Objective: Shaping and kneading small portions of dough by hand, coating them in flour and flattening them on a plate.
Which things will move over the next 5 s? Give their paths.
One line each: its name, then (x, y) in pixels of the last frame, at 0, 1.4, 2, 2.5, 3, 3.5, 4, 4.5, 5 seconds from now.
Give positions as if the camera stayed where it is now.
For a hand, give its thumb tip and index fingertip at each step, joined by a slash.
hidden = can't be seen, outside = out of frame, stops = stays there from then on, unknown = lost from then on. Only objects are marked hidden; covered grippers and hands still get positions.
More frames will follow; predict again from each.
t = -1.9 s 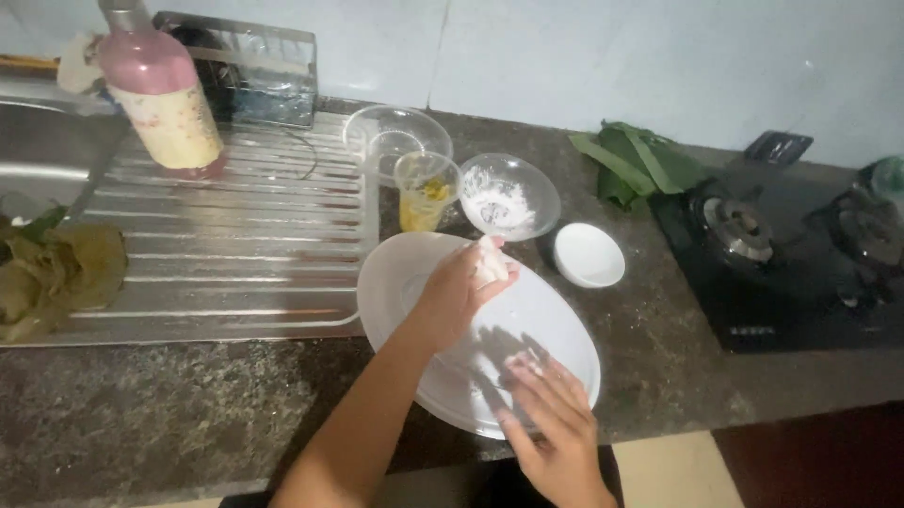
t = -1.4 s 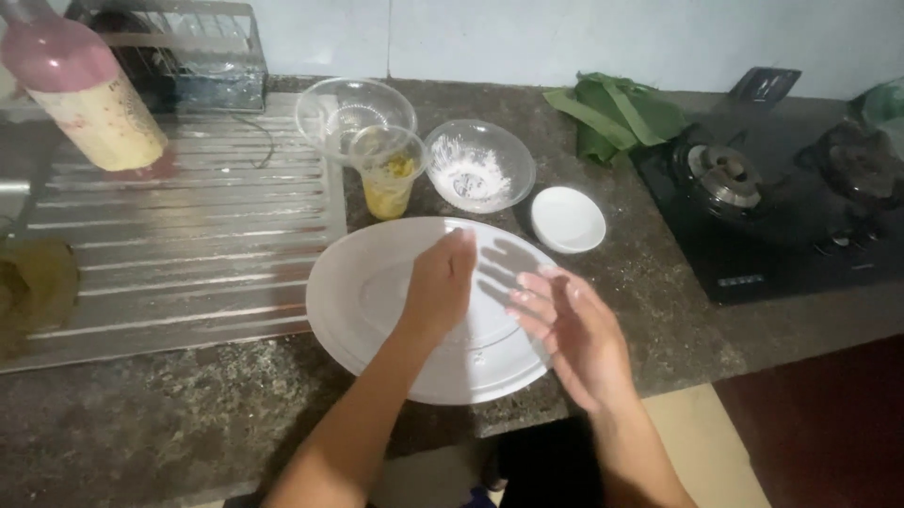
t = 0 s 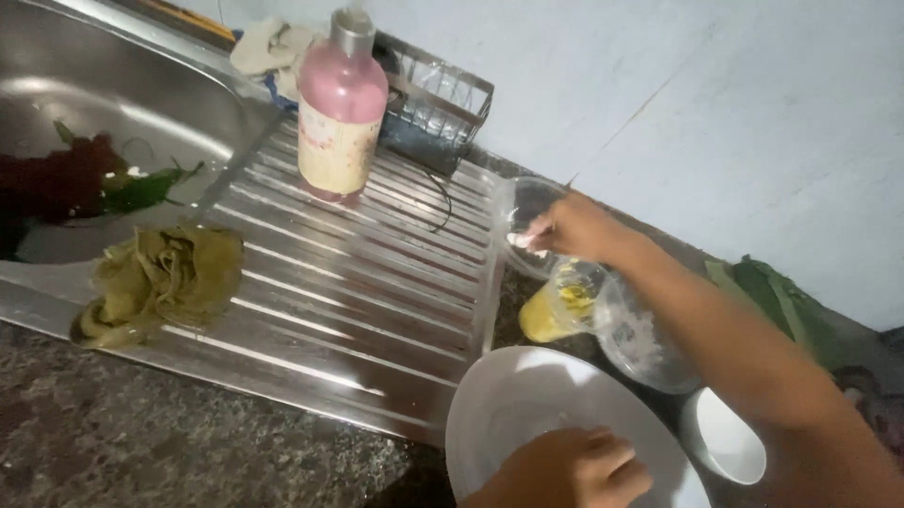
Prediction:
small lump of white dough: (524, 240) (579, 208) (698, 490) (677, 458) (687, 450) (675, 437) (663, 448) (671, 449) (669, 463)
left hand: (647, 507)/(612, 497) (618, 464)/(624, 449) outside/(717, 449) (670, 481)/(673, 452) (700, 481)/(699, 443) (665, 465)/(668, 405) (645, 446)/(652, 426) (682, 483)/(674, 422) (665, 463)/(675, 451)
right hand: (528, 249)/(522, 243) (585, 213)/(570, 199) (708, 494)/(695, 457) (687, 467)/(669, 441) (660, 449)/(651, 420) (788, 473)/(652, 423) (676, 501)/(702, 480) (675, 474)/(716, 447) (662, 498)/(704, 455)

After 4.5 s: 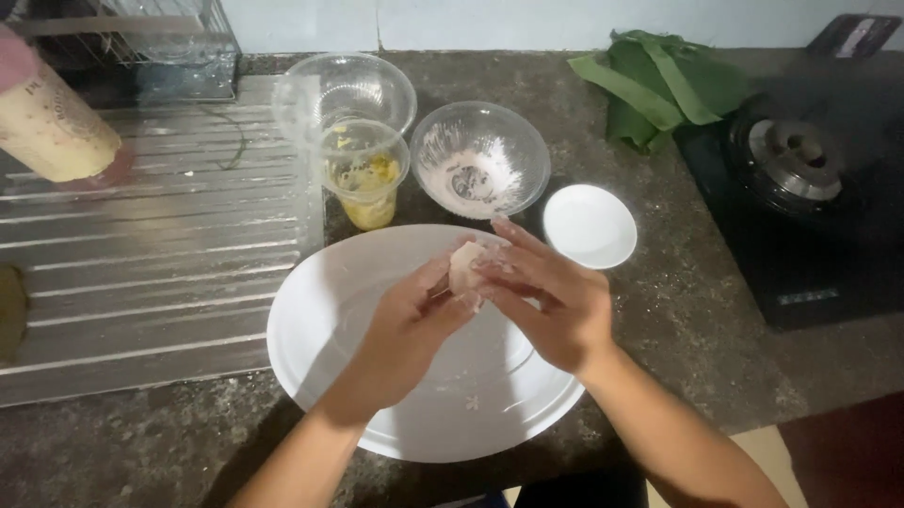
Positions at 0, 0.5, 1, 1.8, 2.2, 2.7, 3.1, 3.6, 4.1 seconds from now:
small lump of white dough: (469, 268) (469, 282) (486, 283) (457, 261) (460, 285) (473, 287) (482, 299) (498, 282) (479, 296)
left hand: (476, 295)/(480, 241) (462, 284)/(489, 269) (487, 302)/(469, 238) (457, 278)/(453, 245) (444, 274)/(464, 265) (479, 310)/(475, 321) (466, 299)/(479, 318) (472, 307)/(484, 256) (452, 285)/(477, 269)
right hand: (487, 290)/(501, 246) (478, 317)/(477, 259) (496, 292)/(498, 267) (476, 307)/(476, 235) (466, 314)/(467, 273) (477, 320)/(477, 262) (472, 325)/(480, 267) (498, 295)/(486, 285) (503, 305)/(455, 292)

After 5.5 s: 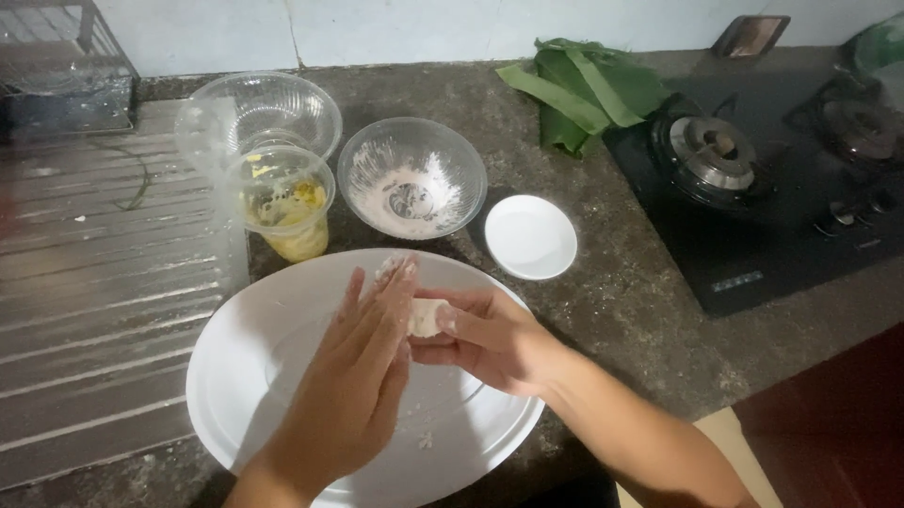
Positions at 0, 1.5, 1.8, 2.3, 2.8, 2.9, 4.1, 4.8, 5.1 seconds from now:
small lump of white dough: (425, 317) (410, 298) (437, 297) (420, 302) (429, 318) (434, 327) (426, 313) (411, 313) (428, 296)
left hand: (403, 343)/(419, 275) (399, 324)/(402, 283) (434, 345)/(427, 272) (418, 322)/(409, 271) (404, 328)/(424, 301) (409, 334)/(431, 293) (420, 353)/(426, 284) (392, 326)/(413, 289) (430, 352)/(429, 277)
right hand: (440, 314)/(396, 294) (432, 316)/(396, 318) (437, 296)/(425, 281) (432, 305)/(406, 276) (431, 314)/(401, 258) (430, 332)/(400, 349) (426, 307)/(397, 313) (423, 318)/(377, 332) (425, 314)/(401, 303)

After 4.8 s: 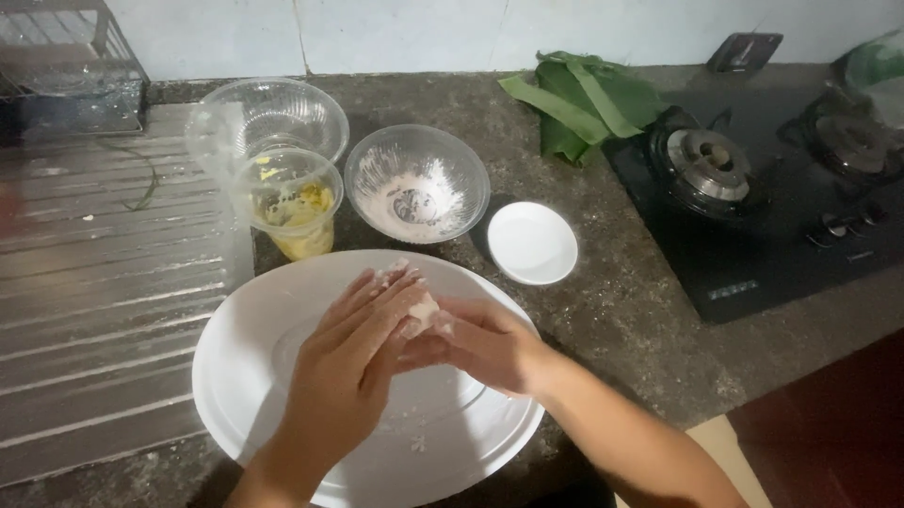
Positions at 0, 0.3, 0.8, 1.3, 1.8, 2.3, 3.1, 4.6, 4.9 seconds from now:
small lump of white dough: (420, 313) (436, 298) (429, 306) (458, 290) (415, 302) (407, 328) (406, 341) hidden (378, 329)
left hand: (401, 326)/(422, 290) (438, 352)/(438, 278) (425, 332)/(427, 286) (396, 325)/(403, 276) (346, 313)/(385, 265) (385, 343)/(391, 265) (346, 326)/(368, 264) (364, 289)/(360, 354) (356, 291)/(369, 307)
right hand: (432, 319)/(386, 332) (433, 316)/(409, 305) (454, 314)/(409, 320) (465, 286)/(446, 298) (437, 323)/(424, 253) (408, 352)/(399, 318) (408, 359)/(391, 330) (497, 280)/(428, 281) (462, 296)/(446, 292)

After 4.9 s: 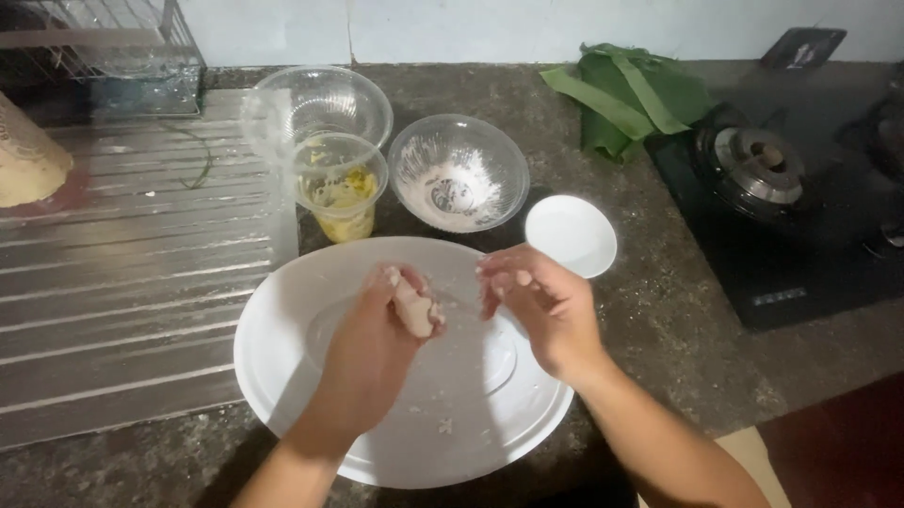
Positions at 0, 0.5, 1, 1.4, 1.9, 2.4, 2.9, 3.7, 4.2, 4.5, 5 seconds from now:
small lump of white dough: (415, 312) (428, 319) (433, 324) (442, 291) (448, 298) (465, 298) (424, 299) (404, 308) (434, 319) (414, 303) (399, 312)
left hand: (396, 274)/(407, 290) (412, 294)/(439, 308) (422, 301)/(449, 319) (401, 276)/(438, 267) (410, 277)/(436, 256) (421, 291)/(440, 263) (413, 284)/(451, 270) (399, 280)/(417, 308) (427, 296)/(446, 328) (405, 277)/(432, 280) (377, 267)/(445, 250)
right hand: (500, 283)/(485, 278) (460, 318)/(441, 291) (457, 308)/(448, 309) (466, 302)/(465, 267) (453, 328)/(444, 285) (473, 313)/(468, 288) (447, 316)/(419, 277) (461, 322)/(444, 290) (474, 293)/(474, 281) (507, 281)/(500, 283) (429, 355)/(404, 311)

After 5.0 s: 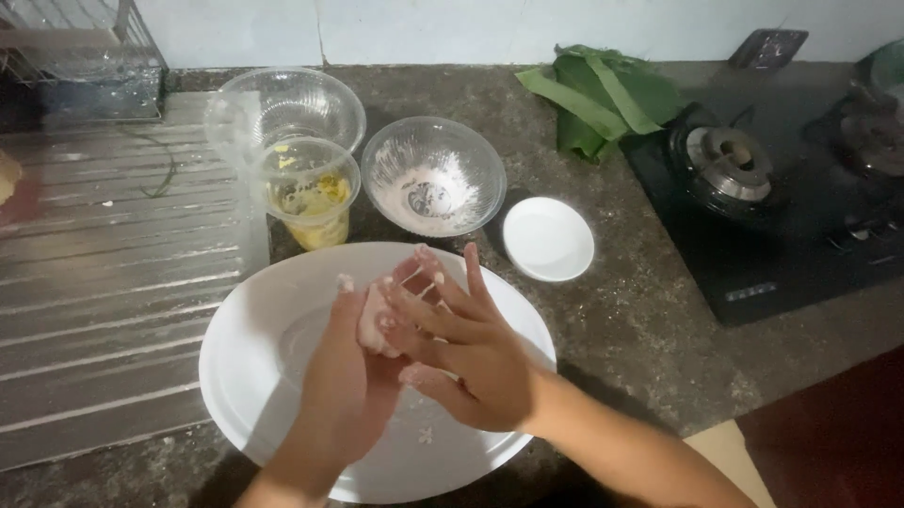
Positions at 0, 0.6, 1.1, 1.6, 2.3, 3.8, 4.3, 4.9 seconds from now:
small lump of white dough: (376, 323) (371, 328) (367, 333) (383, 330) (370, 329) (378, 338) (372, 316) (395, 346)
left hand: (351, 278)/(422, 257) (365, 276)/(387, 337) (360, 281)/(391, 260) (376, 296)/(398, 258) (361, 294)/(392, 264) (356, 289)/(406, 274) (400, 306)/(398, 270) (438, 336)/(444, 293)
right hand: (407, 368)/(379, 325) (527, 243)/(462, 241) (424, 347)/(411, 306) (437, 337)/(424, 317) (429, 345)/(422, 328) (433, 333)/(419, 314) (461, 306)/(459, 304) (438, 355)/(425, 342)

